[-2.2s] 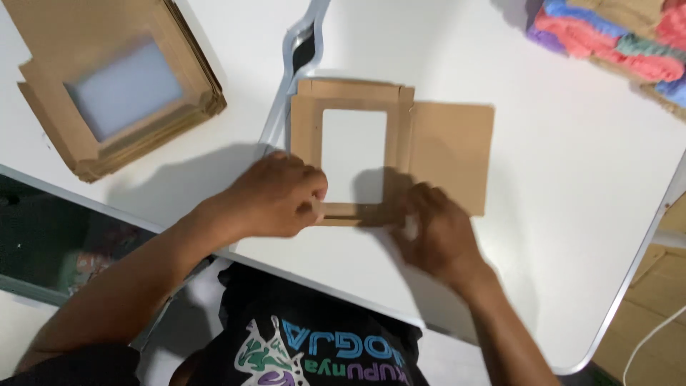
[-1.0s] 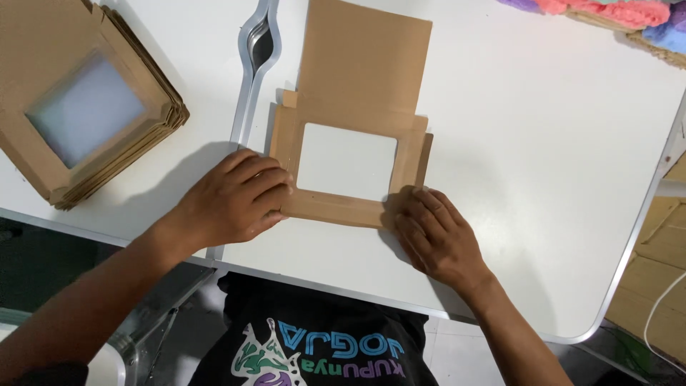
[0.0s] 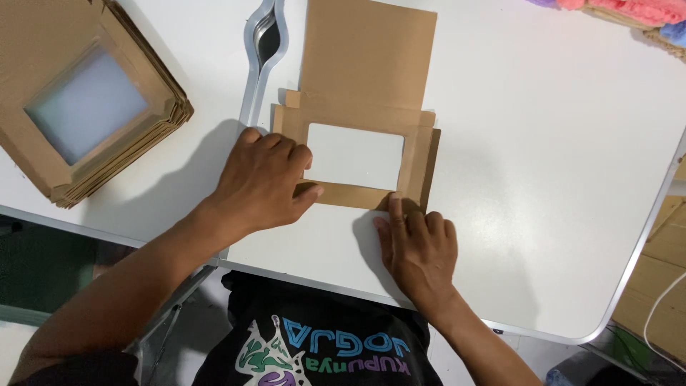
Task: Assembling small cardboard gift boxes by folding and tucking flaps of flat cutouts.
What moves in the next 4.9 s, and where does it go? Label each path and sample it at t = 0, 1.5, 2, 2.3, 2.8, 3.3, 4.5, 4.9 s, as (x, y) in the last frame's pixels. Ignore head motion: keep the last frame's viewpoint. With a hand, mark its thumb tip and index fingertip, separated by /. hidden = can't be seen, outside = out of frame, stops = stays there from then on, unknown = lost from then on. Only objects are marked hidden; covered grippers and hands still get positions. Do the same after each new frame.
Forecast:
brown cardboard gift box with window: (359, 120) (356, 114) (353, 112) (358, 111) (360, 113) (362, 114) (360, 117) (378, 140)
left hand: (317, 190)/(302, 167) (337, 234)/(339, 200) (322, 239)/(322, 201) (324, 231)/(315, 188) (321, 194)/(319, 164) (331, 210)/(314, 204) (291, 217)/(272, 165) (285, 169)/(280, 158)
right hand: (380, 218)/(391, 198) (365, 233)/(374, 206) (363, 230)/(372, 204) (360, 226)/(366, 197) (378, 202)/(385, 174) (370, 215)/(379, 217) (403, 228)/(433, 218) (398, 238)/(429, 257)

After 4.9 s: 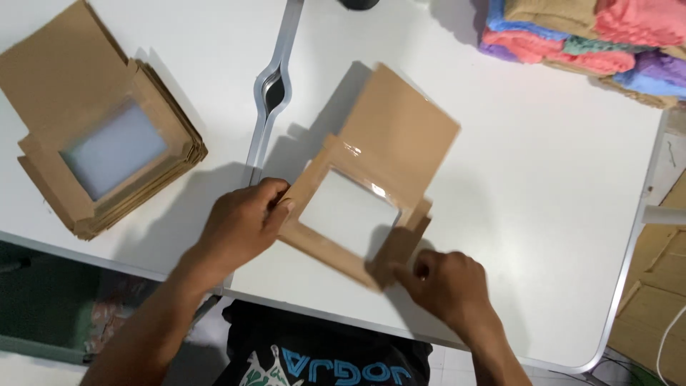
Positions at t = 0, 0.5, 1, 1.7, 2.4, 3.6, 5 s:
brown cardboard gift box with window: (371, 177) (388, 223) (375, 219) (365, 199) (353, 207) (348, 184) (350, 167)
left hand: (287, 204)/(283, 195) (306, 135)/(327, 90) (356, 135)/(336, 129) (339, 215)/(351, 195) (328, 326)/(335, 254) (312, 230)/(291, 197) (341, 239)/(338, 206)
right hand: (394, 267)/(424, 286) (438, 179)/(429, 178) (427, 208)/(423, 206) (462, 231)/(440, 205) (418, 232)/(407, 203) (392, 221)/(399, 220) (387, 238)/(395, 214)

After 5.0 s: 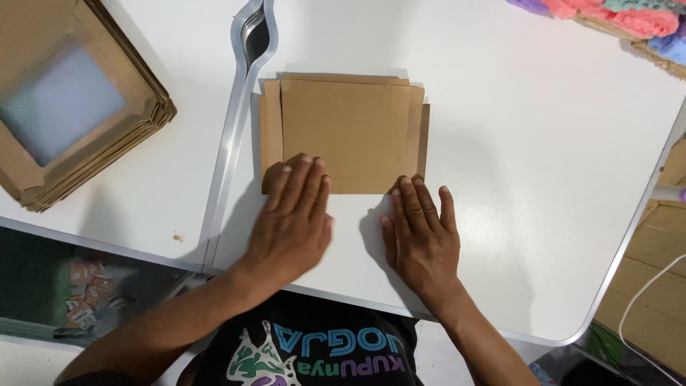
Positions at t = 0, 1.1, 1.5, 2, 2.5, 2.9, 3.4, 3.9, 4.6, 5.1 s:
brown cardboard gift box with window: (345, 135) (366, 128) (364, 167) (363, 134) (360, 130) (356, 131) (364, 155) (383, 189) (386, 173) (384, 175)
left hand: (332, 215)/(329, 179) (318, 164)/(297, 113) (309, 205)/(325, 199) (326, 170)/(290, 122) (335, 189)/(316, 156) (303, 184)/(295, 141) (307, 207)/(306, 212) (332, 156)/(304, 99) (297, 107)/(308, 88) (298, 114)/(291, 71)
right hand: (383, 216)/(393, 190) (400, 188)/(440, 145) (404, 209)/(414, 205) (402, 191)/(437, 167) (344, 211)/(348, 191) (398, 215)/(405, 196) (426, 218)/(426, 198) (447, 243)/(451, 226) (472, 180)/(531, 144) (411, 113)/(411, 101)

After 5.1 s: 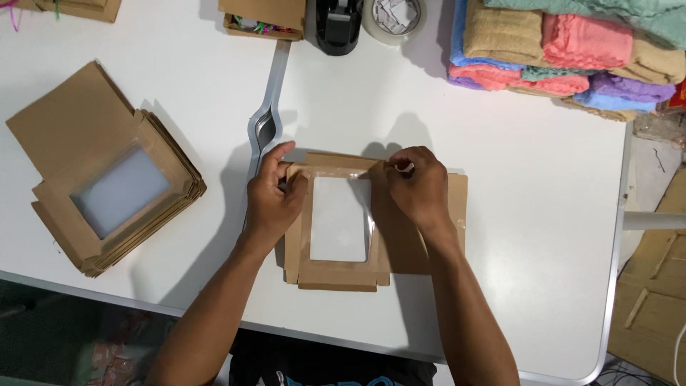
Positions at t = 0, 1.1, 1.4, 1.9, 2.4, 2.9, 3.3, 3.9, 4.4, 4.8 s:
brown cardboard gift box with window: (375, 222) (376, 209) (369, 209) (377, 209) (378, 209) (372, 208) (375, 206) (379, 203) (374, 199) (379, 197)
left hand: (301, 179)/(293, 149) (304, 197)/(299, 197) (295, 219)/(284, 221) (320, 199)/(320, 174) (312, 206)/(316, 179) (380, 322)/(383, 300) (396, 318)/(385, 298) (379, 292)/(371, 293) (281, 217)/(274, 182) (320, 258)/(307, 220)
right hand: (392, 171)/(390, 162) (346, 172)/(344, 176) (427, 196)/(421, 196) (419, 245)/(428, 239) (443, 250)/(441, 229) (411, 289)/(404, 294) (409, 282)/(402, 279) (405, 282)/(397, 281) (376, 317)/(397, 277) (401, 296)/(406, 271)

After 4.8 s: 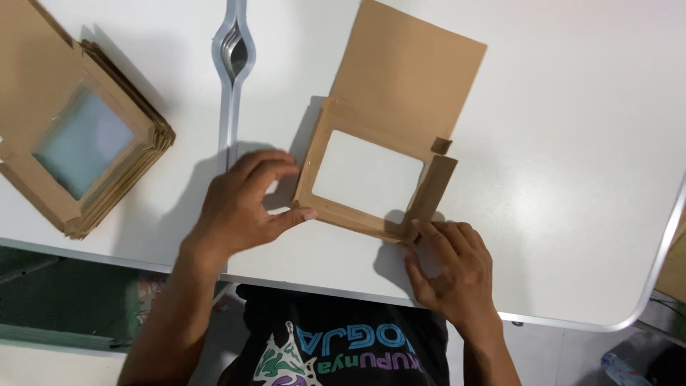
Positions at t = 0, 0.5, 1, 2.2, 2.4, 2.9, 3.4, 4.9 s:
brown cardboard gift box with window: (382, 135) (388, 137) (383, 147) (371, 170) (371, 170) (364, 162) stops
left hand: (313, 212)/(294, 170) (339, 130)/(332, 98) (329, 127)/(323, 126) (309, 122)/(307, 132) (308, 137)/(306, 133) (303, 166)/(297, 135) (299, 193)/(308, 138) (323, 228)/(308, 226)
right hand: (409, 250)/(415, 223) (433, 167)/(452, 140) (438, 164)/(442, 163) (430, 217)/(417, 199) (417, 217)/(421, 196) (418, 205)/(407, 191) (408, 206)/(427, 187) (419, 210)/(433, 195)

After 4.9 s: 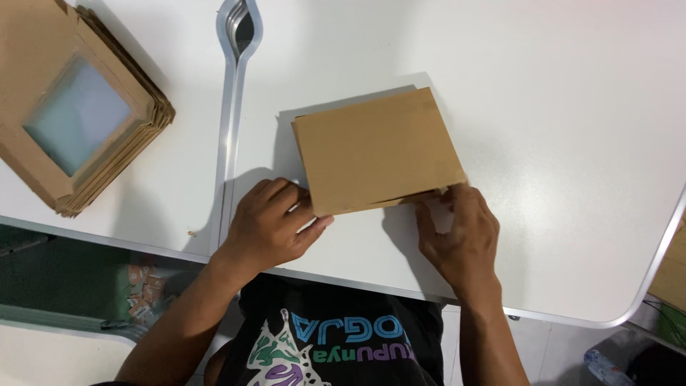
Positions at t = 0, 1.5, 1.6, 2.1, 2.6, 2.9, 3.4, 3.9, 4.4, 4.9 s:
brown cardboard gift box with window: (376, 151) (376, 142) (373, 141) (376, 137) (377, 131) (381, 108) (384, 85) (385, 101) (401, 142) (388, 152)
left hand: (327, 216)/(311, 214) (315, 197)/(314, 190) (315, 196)/(315, 196) (312, 182)/(300, 160) (314, 178)/(305, 156) (317, 175)/(313, 150) (302, 121)/(293, 88) (319, 48)/outside (360, 94)/(335, 73) (400, 103)/(409, 85)
right hand: (424, 202)/(439, 187) (430, 196)/(435, 185) (429, 195)/(430, 186) (424, 189)/(445, 171) (424, 188)/(443, 157) (455, 100)/(462, 75) (432, 170)/(467, 159) (468, 167)/(470, 140) (501, 123)/(488, 114) (491, 122)/(479, 117)

